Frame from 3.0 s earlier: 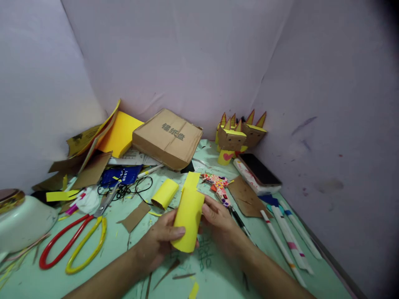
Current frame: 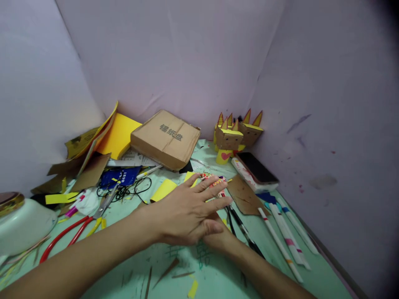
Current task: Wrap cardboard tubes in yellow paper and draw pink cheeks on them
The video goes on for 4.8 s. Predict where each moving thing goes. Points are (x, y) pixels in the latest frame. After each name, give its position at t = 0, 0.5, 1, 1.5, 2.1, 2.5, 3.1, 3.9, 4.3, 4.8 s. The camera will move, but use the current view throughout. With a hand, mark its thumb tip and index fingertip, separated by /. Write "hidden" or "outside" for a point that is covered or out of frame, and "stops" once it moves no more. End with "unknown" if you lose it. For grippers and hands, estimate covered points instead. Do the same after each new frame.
yellow paper-wrapped cardboard tube: hidden hidden (196, 206) (194, 208) (193, 208) (193, 209) (192, 213) (194, 208) (195, 210) (195, 216)
left hand: (219, 227)/(234, 201) (224, 223)/(233, 200) (203, 217)/(193, 188) (196, 225)/(201, 192) (196, 226)/(199, 200) (199, 219)/(201, 201) (197, 216)/(199, 207) (199, 221)/(191, 190) (202, 221)/(201, 204) (197, 220)/(201, 212)
right hand: (183, 221)/(184, 196) (183, 222)/(179, 202) (187, 222)/(193, 190) (185, 223)/(191, 188) (192, 223)/(189, 205) (193, 222)/(187, 205) (194, 217)/(187, 218) (188, 223)/(185, 198) (193, 221)/(186, 211) (195, 218)/(191, 225)

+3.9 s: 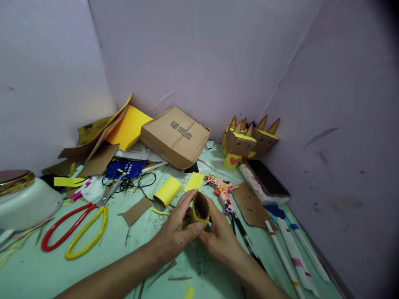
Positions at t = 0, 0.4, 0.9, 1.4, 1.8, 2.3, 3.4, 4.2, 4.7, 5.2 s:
yellow paper-wrapped cardboard tube: (199, 210) (200, 213) (200, 219) (206, 214) (206, 216) (203, 222) (198, 225) (201, 224) (203, 223) (216, 214)
scissors with red and yellow handles: (92, 212) (92, 212) (92, 212) (92, 212) (92, 212) (92, 212) (92, 212) (96, 208) (131, 209) (169, 211)
left hand: (204, 225)/(197, 192) (207, 226)/(207, 208) (202, 224)/(207, 216) (205, 223)/(205, 204) (206, 222)/(201, 228) (200, 217)/(198, 202) (195, 214)/(196, 214) (79, 226)/(94, 207) unknown
right hand: (191, 225)/(190, 199) (197, 224)/(191, 212) (199, 222)/(194, 227) (199, 214)/(199, 206) (202, 206)/(200, 202) (194, 224)/(196, 213) (188, 225)/(190, 223) (192, 219)/(192, 217) (194, 223)/(196, 220) (207, 213)/(207, 216)

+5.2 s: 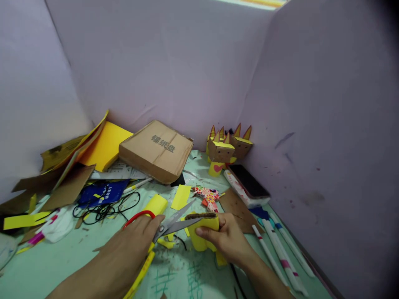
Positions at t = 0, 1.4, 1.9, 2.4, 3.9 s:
yellow paper-wrapped cardboard tube: (203, 231) (197, 243) (196, 238) stops
scissors with red and yellow handles: (155, 237) (153, 247) (147, 244) (142, 240) (146, 246)
left hand: (145, 247)/(164, 221) (134, 249)/(160, 232) (144, 242)/(161, 231) (131, 249)/(155, 222) (130, 244)/(157, 229)
right hand: (194, 232)/(196, 235) (192, 245)/(197, 253) (188, 241)/(188, 242) (187, 239)/(187, 239) (193, 240)/(196, 250)

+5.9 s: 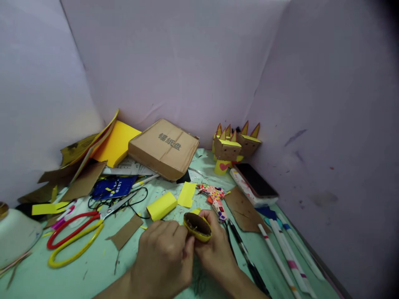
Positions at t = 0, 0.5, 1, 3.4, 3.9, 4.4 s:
yellow paper-wrapped cardboard tube: (198, 227) (196, 222) (191, 226) hidden hidden (182, 229)
left hand: (190, 238)/(188, 249) (181, 232)/(176, 200) (202, 247)/(196, 211) unknown
right hand: (189, 235)/(197, 225) (187, 236)/(199, 205) (191, 248)/(186, 212) (293, 184)/(302, 184) (344, 251)/(347, 249) (325, 274)/(317, 271)

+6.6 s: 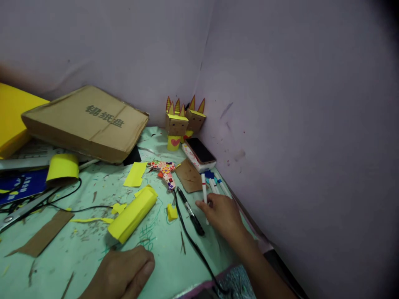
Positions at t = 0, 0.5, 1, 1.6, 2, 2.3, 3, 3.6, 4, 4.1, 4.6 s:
yellow paper-wrapped cardboard tube: (132, 216) (132, 216) (132, 216) (132, 216) (132, 216) (132, 216) (132, 216) (125, 208) (123, 208) (122, 210) (118, 221)
white marker with pink band: (214, 189) (215, 194) (190, 225) (120, 240) (85, 211) (99, 215) (121, 263) (166, 178) (142, 203) stops
white marker cap: hidden hidden (206, 251) (149, 265) (147, 257) (190, 236) (213, 201) stops
white marker with orange band: (204, 196) (199, 203) stops
right hand: (200, 201)/(207, 212) (217, 200)/(219, 205) (196, 220)/(197, 231) (149, 248)/(137, 289) (141, 259)/(145, 284) (191, 224)/(185, 226) (111, 286)/(117, 283) (154, 171)/(159, 162) (119, 222)/(133, 185) (119, 222)/(132, 186) (122, 217)/(137, 181)

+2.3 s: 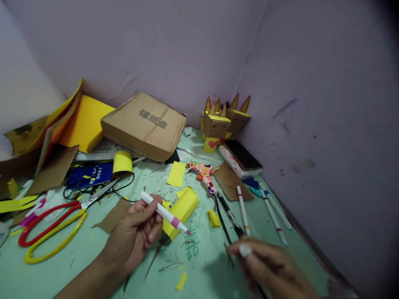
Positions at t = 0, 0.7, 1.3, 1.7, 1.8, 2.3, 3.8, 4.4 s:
yellow paper-wrapped cardboard tube: (181, 212) (181, 212) (174, 206) (175, 207) (174, 210) (171, 220) (176, 214) (152, 209)
white marker with pink band: (165, 213) (194, 267) (223, 185) (201, 206) (200, 207) (202, 205) (208, 200) (212, 195)
white marker cap: (245, 251) (264, 214) stops
left hand: (163, 202)/(160, 205) (185, 269)/(185, 245) (175, 209)/(169, 186) (182, 221)/(177, 192) (185, 226)/(178, 193) (181, 226)/(184, 195) (188, 227)/(186, 204) (147, 208)/(171, 206)
right hand: (248, 238)/(235, 237) (175, 281)/(176, 278) (208, 175)/(207, 165) (175, 220)/(185, 185) (175, 220)/(184, 187) (178, 216)/(187, 181) (185, 196)/(191, 182) (200, 181)/(193, 178)

